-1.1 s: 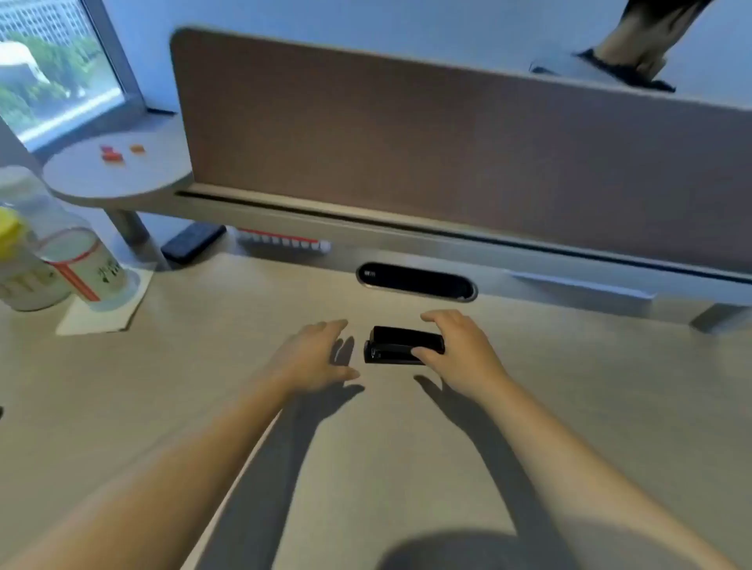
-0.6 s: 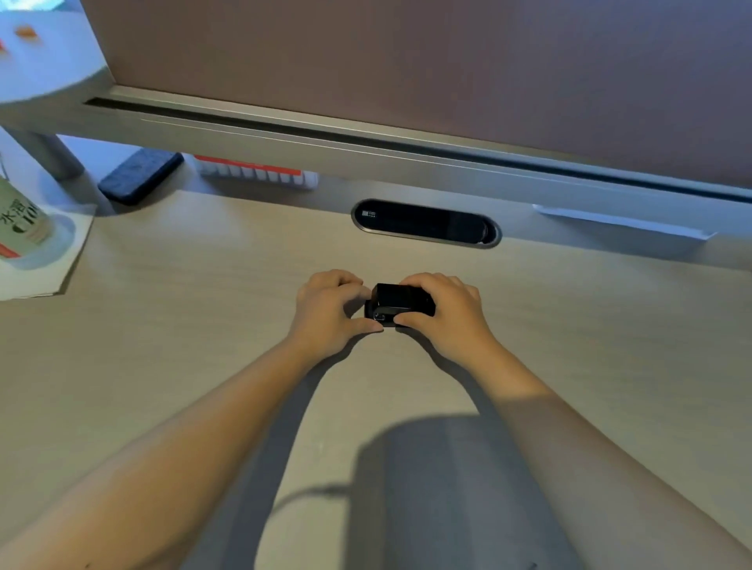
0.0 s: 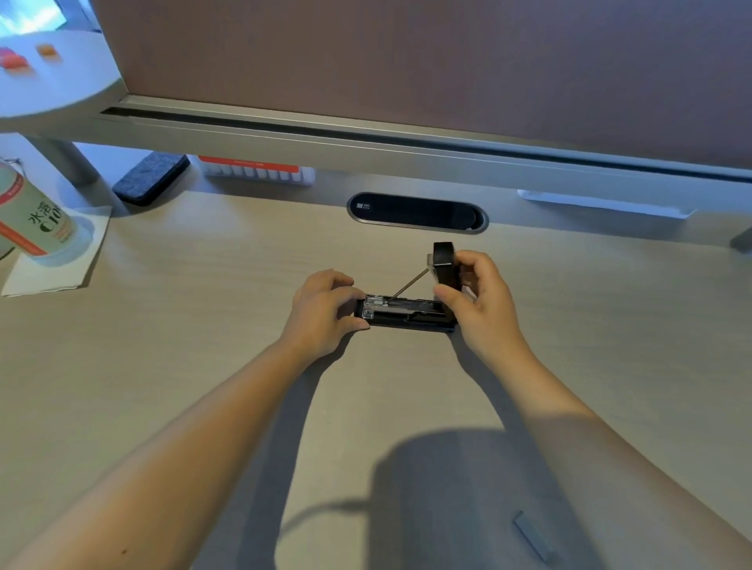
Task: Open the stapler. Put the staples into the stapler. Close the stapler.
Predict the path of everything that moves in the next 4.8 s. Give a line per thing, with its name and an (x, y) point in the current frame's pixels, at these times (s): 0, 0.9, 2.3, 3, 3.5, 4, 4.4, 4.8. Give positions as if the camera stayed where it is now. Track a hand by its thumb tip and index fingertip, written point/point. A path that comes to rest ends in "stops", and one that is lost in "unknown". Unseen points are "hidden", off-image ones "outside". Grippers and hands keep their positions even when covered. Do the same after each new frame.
black stapler: (408, 311) (437, 360) (443, 509) (436, 512) (437, 516) (452, 518) (458, 515) (454, 523)
strip of metal staples: (532, 536) (532, 536) (422, 503) (405, 486) (400, 485) (398, 479) stops
left hand: (366, 323)/(363, 295) (364, 371)/(361, 342) (372, 504)/(374, 464) (374, 506)/(379, 462) (374, 509)/(379, 464) (371, 503)/(376, 462) stops
right hand: (433, 282)/(440, 254) (527, 347)/(561, 306) (430, 520)/(427, 490) (411, 511)/(408, 469) (405, 519)/(405, 486) (477, 526)/(515, 476) (536, 526)/(630, 480) (522, 513)/(567, 472)

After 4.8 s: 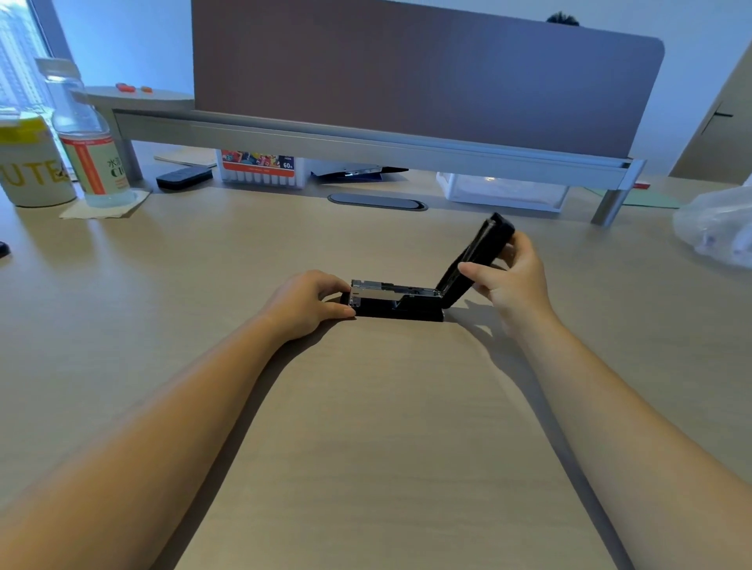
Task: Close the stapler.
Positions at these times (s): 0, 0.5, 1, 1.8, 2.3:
black stapler: (416, 300) (394, 293) (394, 291) (395, 293) (394, 281)
left hand: (353, 307)/(356, 289) (353, 305)/(356, 288) (359, 264)/(357, 277) (369, 267)/(359, 285) (359, 294)/(350, 279)
right hand: (458, 263)/(479, 232) (393, 283)/(386, 251) (407, 304)/(422, 264) (410, 310)/(428, 267) (413, 297)/(427, 263)

